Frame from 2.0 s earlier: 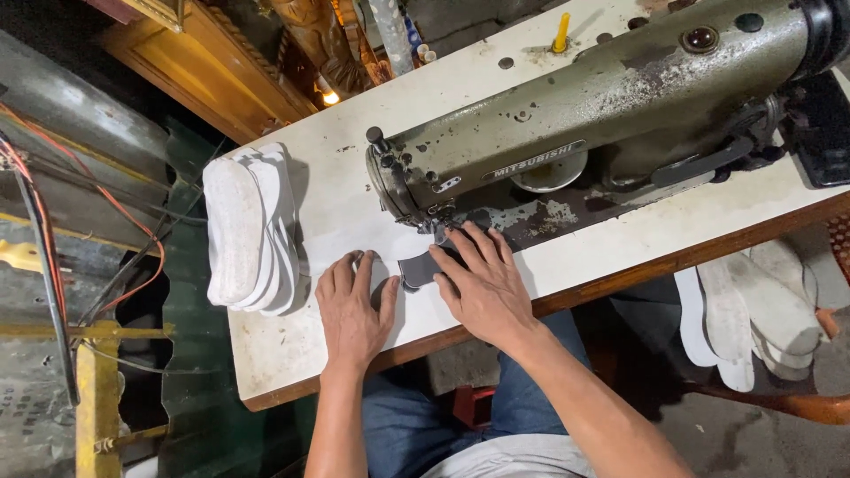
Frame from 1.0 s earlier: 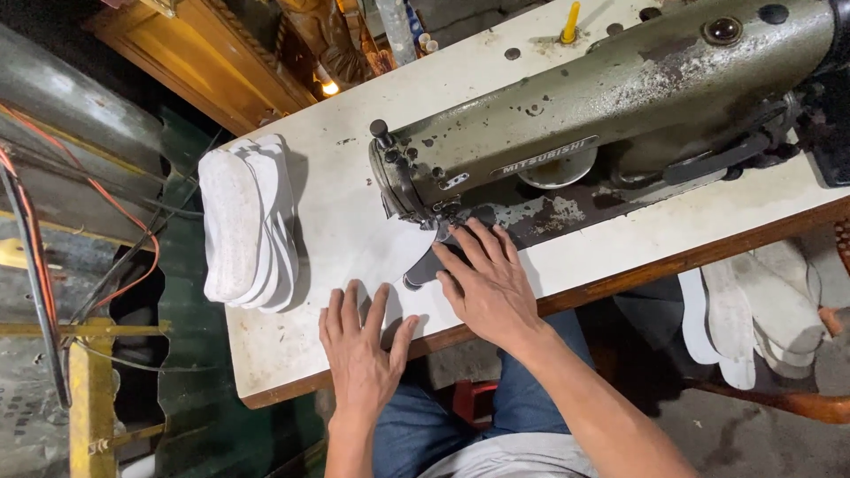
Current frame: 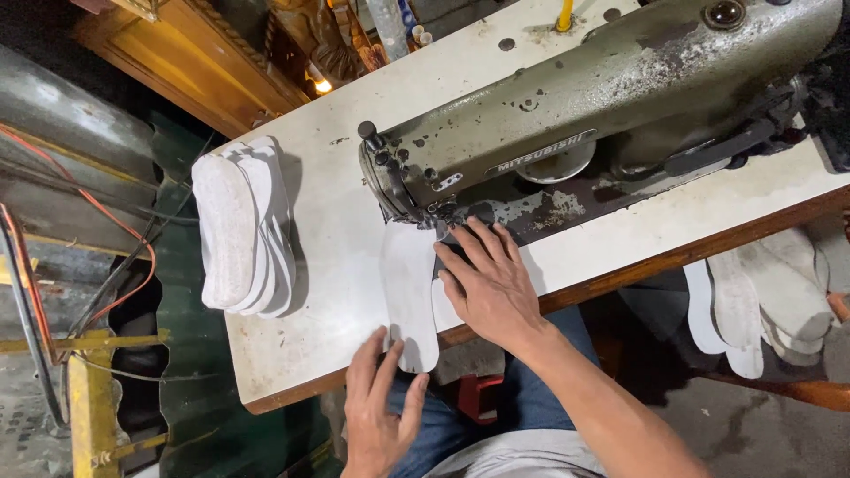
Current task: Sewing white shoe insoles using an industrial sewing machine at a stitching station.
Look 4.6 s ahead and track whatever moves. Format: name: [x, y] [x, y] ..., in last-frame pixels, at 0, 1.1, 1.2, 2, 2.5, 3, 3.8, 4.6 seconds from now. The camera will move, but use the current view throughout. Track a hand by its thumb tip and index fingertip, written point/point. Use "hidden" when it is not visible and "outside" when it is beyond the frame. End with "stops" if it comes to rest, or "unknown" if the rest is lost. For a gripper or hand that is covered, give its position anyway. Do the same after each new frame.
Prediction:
white shoe insole: [410, 295] [431, 286] [432, 283] [429, 273] [426, 267] [426, 258] [423, 249] [419, 244]
left hand: [423, 376]/[402, 343] [461, 355]/[441, 327] [463, 353]/[443, 323] [467, 339]/[446, 309] [468, 332]/[447, 297] [463, 327]/[444, 292] [450, 316]/[432, 281] [447, 302]/[427, 268]
right hand: [445, 274]/[437, 246] [464, 269]/[442, 249] stops

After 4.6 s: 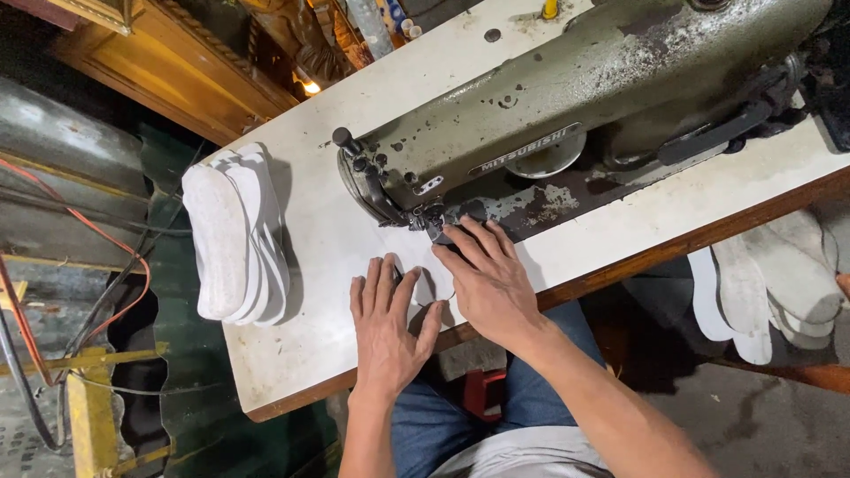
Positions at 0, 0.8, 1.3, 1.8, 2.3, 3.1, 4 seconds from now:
left hand: [438, 305]/[417, 270] [433, 294]/[413, 261] [431, 286]/[410, 255] [417, 278]/[403, 246] [412, 271]/[396, 233] [413, 258]/[394, 226] [407, 256]/[389, 228]

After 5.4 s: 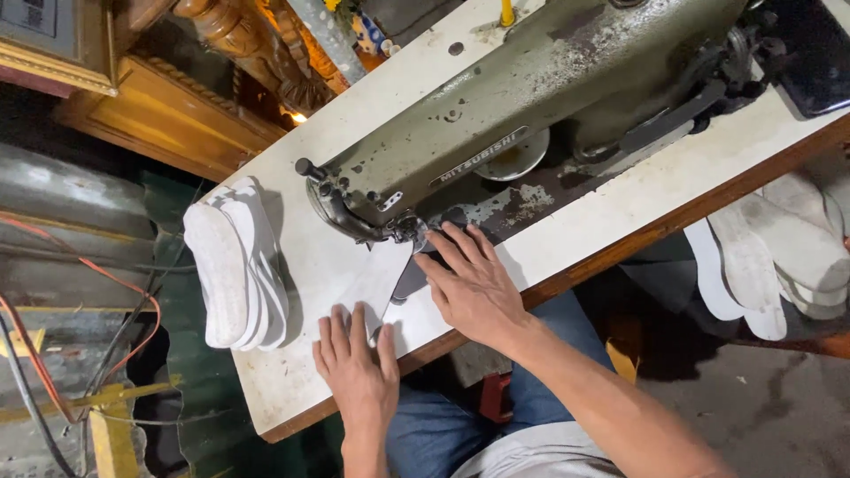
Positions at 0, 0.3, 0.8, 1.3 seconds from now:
white shoe insole: [372, 284] [390, 312] [413, 308] [414, 302]
left hand: [391, 331]/[362, 306] [422, 371]/[390, 347] [452, 386]/[427, 358] [433, 378]/[416, 355]
right hand: [431, 282]/[417, 256] [434, 280]/[420, 258] [441, 289]/[427, 272] [532, 334]/[530, 306]

